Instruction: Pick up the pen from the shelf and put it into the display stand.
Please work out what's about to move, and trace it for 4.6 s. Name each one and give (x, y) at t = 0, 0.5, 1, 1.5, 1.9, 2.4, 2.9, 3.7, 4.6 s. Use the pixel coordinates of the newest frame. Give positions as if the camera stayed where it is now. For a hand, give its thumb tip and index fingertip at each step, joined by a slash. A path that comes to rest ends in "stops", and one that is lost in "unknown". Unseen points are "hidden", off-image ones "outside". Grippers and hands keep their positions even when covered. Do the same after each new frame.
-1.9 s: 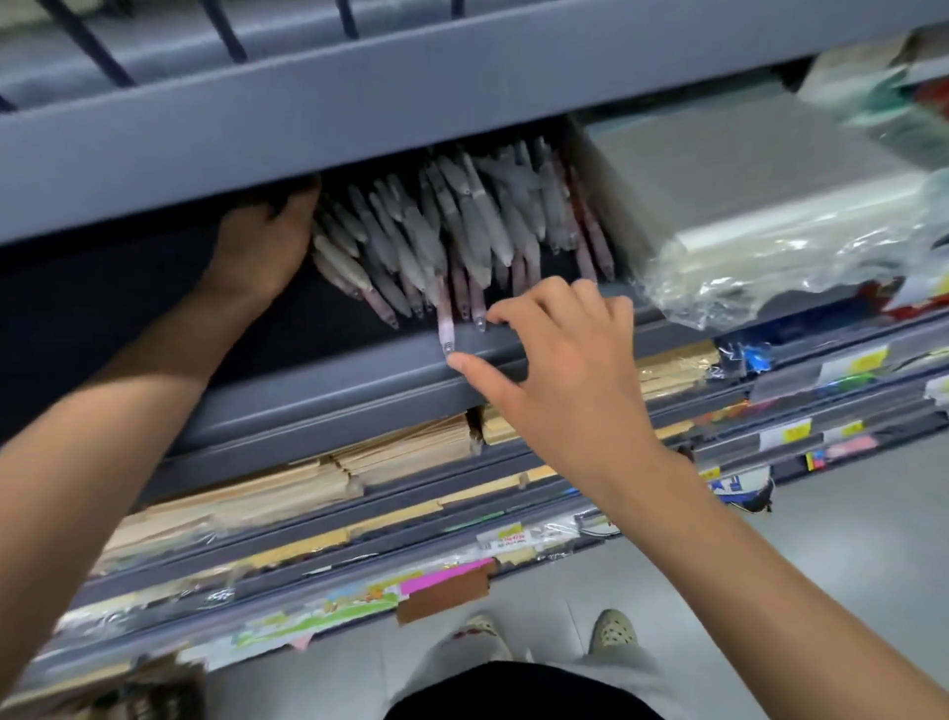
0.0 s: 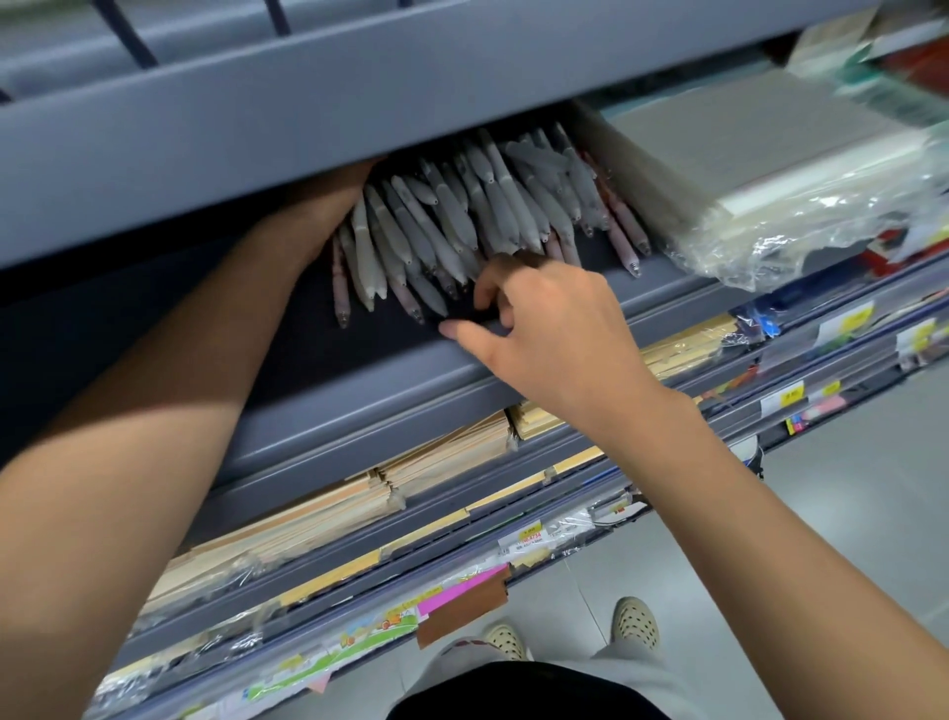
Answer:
bunch of pink and gray pens: (383, 245) (383, 245) (383, 245) (380, 267) (382, 267) (357, 267) (337, 267) (324, 279) (295, 342)
right hand: (438, 317)/(485, 301) (426, 301)/(486, 301) (480, 227)/(510, 210) (479, 178)/(503, 205) (484, 169)/(515, 205) (503, 170)/(510, 189) (507, 143)/(515, 161) (495, 174)/(517, 163) (512, 178)/(536, 239)

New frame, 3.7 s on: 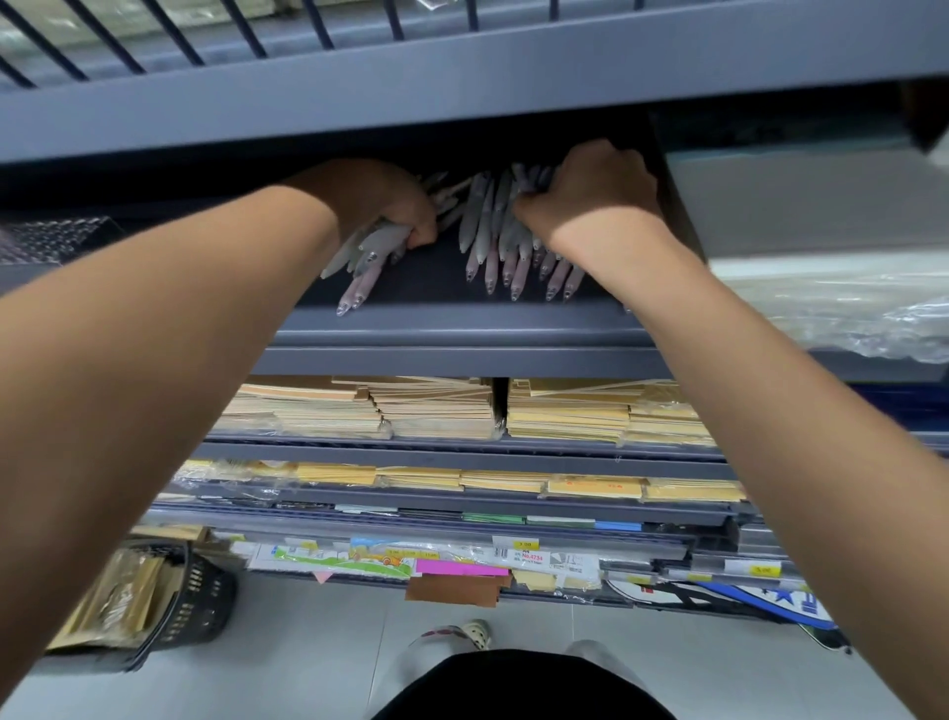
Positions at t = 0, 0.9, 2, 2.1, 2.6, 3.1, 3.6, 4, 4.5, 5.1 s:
bunch of pink and gray pens: (389, 238) (332, 269) outside outside outside outside outside outside outside outside
gray pen: hidden (529, 195) outside outside outside outside outside outside outside outside
left hand: (410, 246)/(393, 253) (366, 282)/(358, 290) outside outside outside outside outside outside outside outside
right hand: (517, 184)/(557, 182) (506, 187)/(505, 241) outside outside outside outside outside outside outside outside

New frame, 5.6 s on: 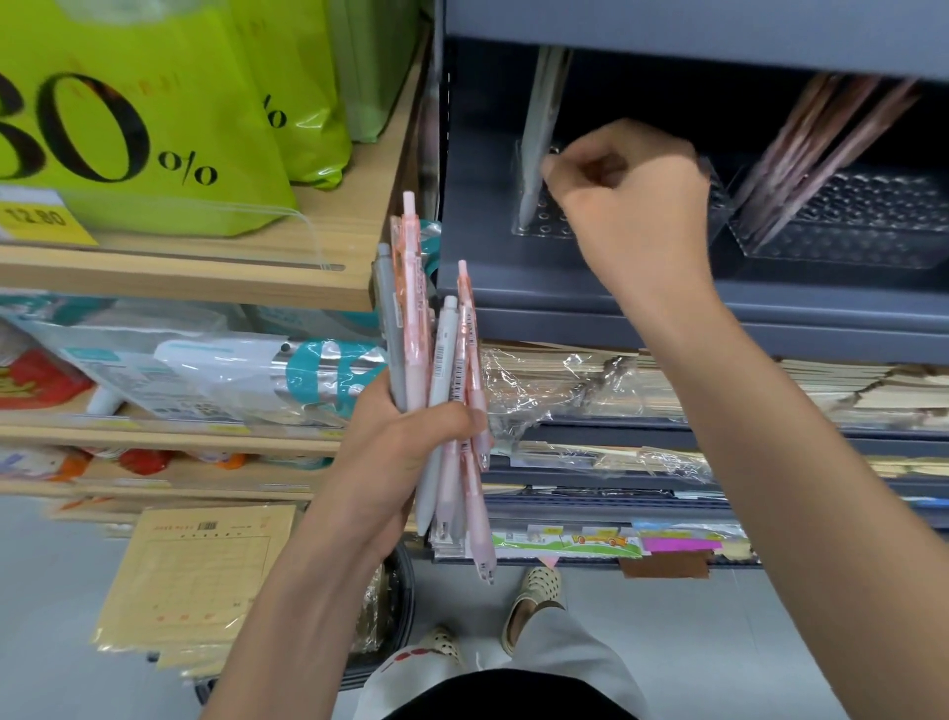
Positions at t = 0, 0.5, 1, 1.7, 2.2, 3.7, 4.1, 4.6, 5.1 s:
bunch of pink and gray pens: (434, 386) (508, 367) (612, 338) (733, 342) (743, 342) (712, 334) (702, 330) (690, 319) (699, 329)
pink pen: hidden (564, 335) (829, 255) (884, 151) (818, 160) (833, 153) (862, 153) (862, 153) hidden
pink pen: hidden hidden hidden hidden hidden hidden hidden (777, 389) (915, 332)
left hand: (483, 427)/(481, 396) (564, 415)/(555, 374) (654, 368)/(669, 341) (766, 365)/(784, 337) (779, 360)/(790, 335) (773, 348)/(731, 330) (766, 345)/(721, 327) (750, 330)/(724, 318) (750, 330)/(740, 322)
right hand: (546, 157)/(552, 175) (571, 280)/(562, 303) (851, 221)/(842, 222) (882, 141)/(889, 151) (827, 143)/(813, 129) (881, 94)/(841, 122) (902, 135)/(866, 150) (837, 451)/(826, 408) (910, 391)/(919, 389)

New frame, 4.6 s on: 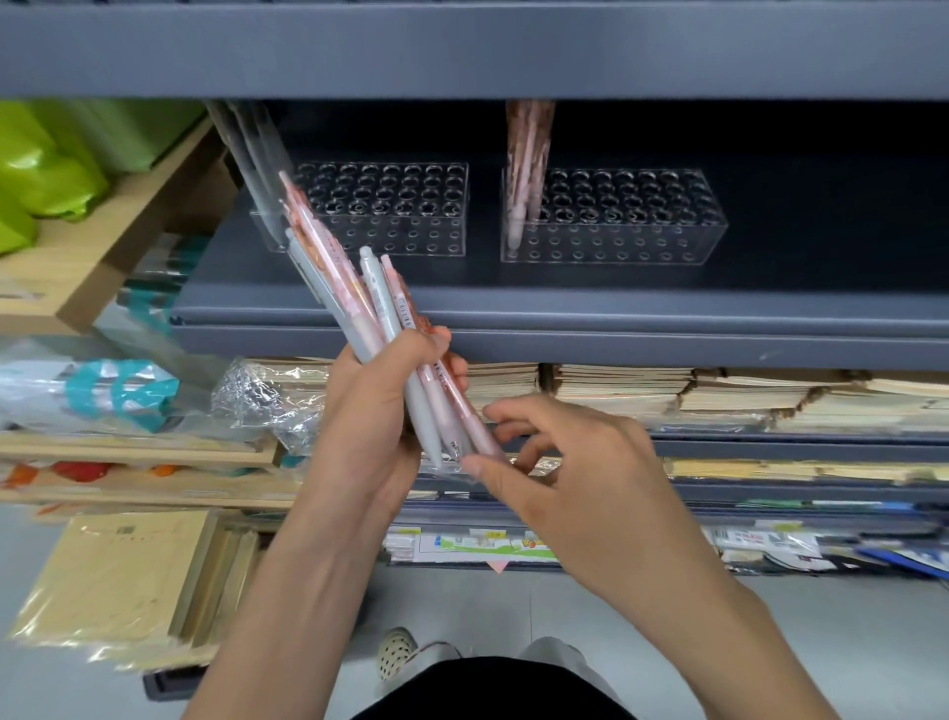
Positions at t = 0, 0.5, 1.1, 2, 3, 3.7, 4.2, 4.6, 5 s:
bunch of pink and gray pens: (383, 330) (386, 339) (373, 345) (351, 354) (396, 337) (371, 351) (322, 370) (333, 369) (335, 368)
pink pen: (457, 398) (509, 340) (635, 160) (540, 170) (544, 167) (544, 167) hidden hidden hidden
pink pen: hidden (463, 397) (446, 407) (425, 412) (475, 401) (625, 164) (551, 172) stops
left hand: (445, 339)/(434, 326) (445, 339)/(439, 331) (426, 339)/(409, 329) (406, 349)/(389, 341) (450, 348)/(440, 319) (436, 358)/(413, 337) (391, 377)/(373, 366) (398, 379)/(385, 365) (399, 378)/(384, 365)
right hand: (461, 462)/(472, 417) (566, 398)/(552, 396) (609, 190)/(609, 181) (535, 176)/(543, 182) (492, 449)/(495, 448) (607, 185)/(614, 185) (546, 185)/(557, 198) (539, 198)/(564, 207) (535, 178)/(544, 187)

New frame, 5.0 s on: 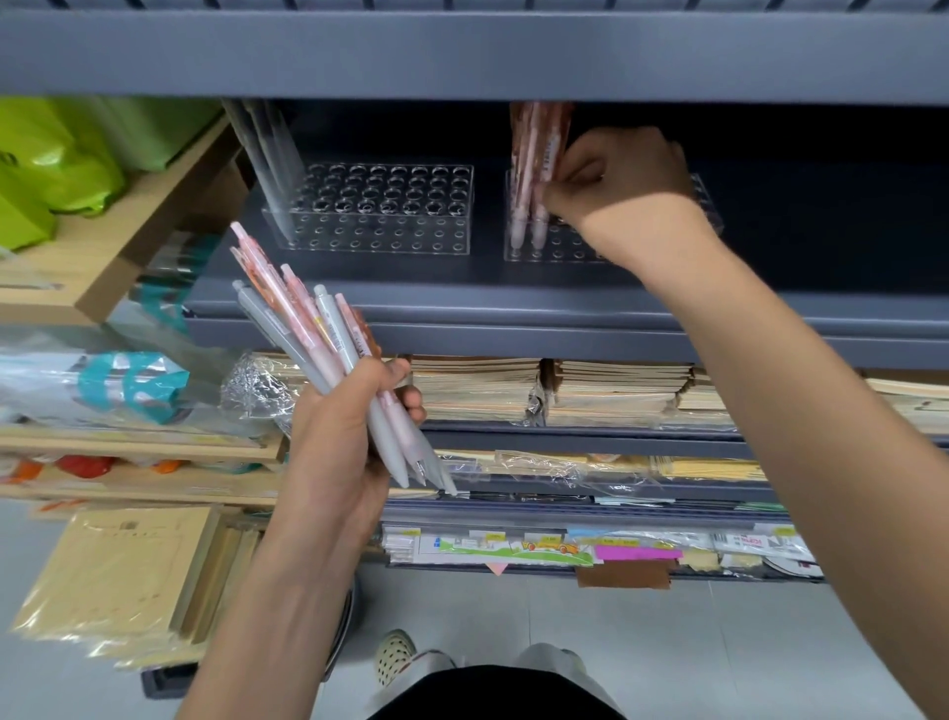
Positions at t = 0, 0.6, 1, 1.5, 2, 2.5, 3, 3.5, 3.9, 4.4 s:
bunch of pink and gray pens: (344, 359) (347, 361) (349, 356) (406, 361) (451, 355) (437, 363) (419, 375) (424, 368) (394, 362) (241, 372)
pink pen: hidden hidden (391, 380) (458, 388) (511, 381) (640, 134) (560, 157) (563, 160) (563, 160) hidden
gray pen: hidden hidden hidden hidden hidden (481, 411) (459, 416) (473, 412) (454, 414) (340, 341)
pink pen: hidden hidden hidden hidden hidden (393, 284) (389, 296) (405, 296) (389, 295) (230, 310)
left hand: (406, 370)/(391, 357) (408, 371)/(390, 356) (414, 367)/(389, 351) (479, 391)/(461, 379) (522, 375)/(509, 367) (494, 385)/(496, 380) (479, 394)/(464, 376) (496, 390)/(474, 365) (456, 390)/(441, 358) (289, 396)/(288, 369)
right hand: (538, 179)/(547, 188) (540, 192)/(549, 188) (572, 176)/(579, 178) (463, 309)/(465, 325) (532, 311)/(523, 323) (693, 153)/(690, 120) (594, 102)/(579, 115) (527, 254)/(534, 285) (469, 308)/(465, 324) (328, 328)/(325, 336)

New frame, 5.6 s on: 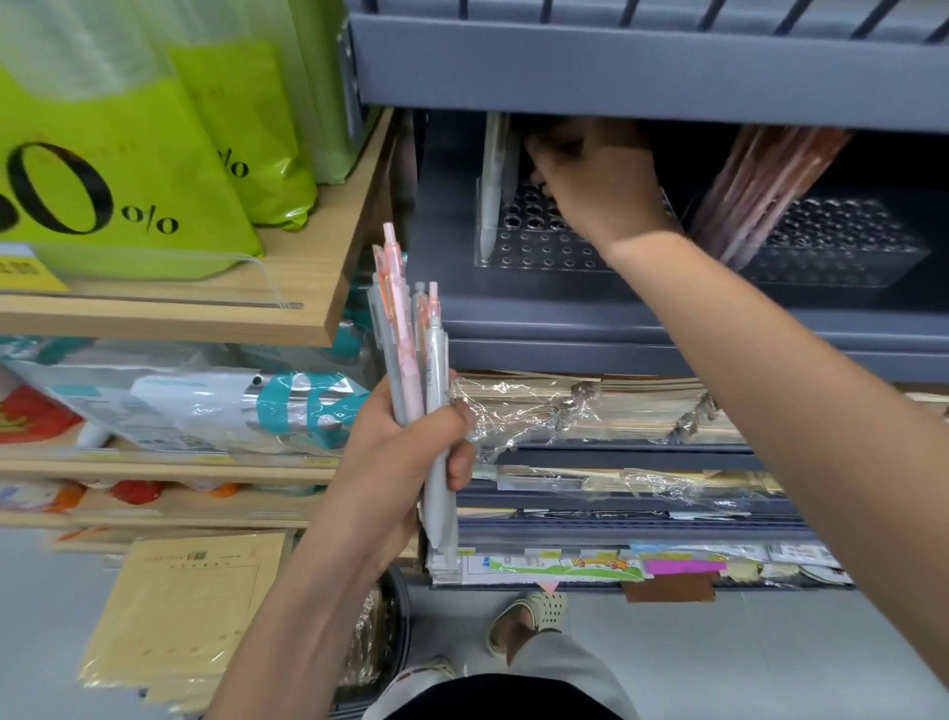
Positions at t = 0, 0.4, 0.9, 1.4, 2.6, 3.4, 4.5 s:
bunch of pink and gray pens: (415, 389) (467, 394) (567, 396) (675, 384) (655, 399) (499, 422) (409, 426)
pink pen: (402, 324) (470, 328) (616, 315) (926, 210) (805, 179) (805, 179) hidden
gray pen: hidden hidden hidden hidden (684, 434) (539, 462) hidden
left hand: (472, 419)/(449, 391) (515, 427)/(494, 390) (624, 418)/(600, 380) (729, 396)/(698, 361) (699, 406)/(682, 390) (546, 431)/(544, 400) (444, 419)/(440, 403)
right hand: (538, 135)/(543, 151) (461, 291)/(496, 308) (618, 297)/(622, 302) (917, 221)/(935, 201) (863, 185)/(848, 162) (554, 365)/(550, 363) unknown

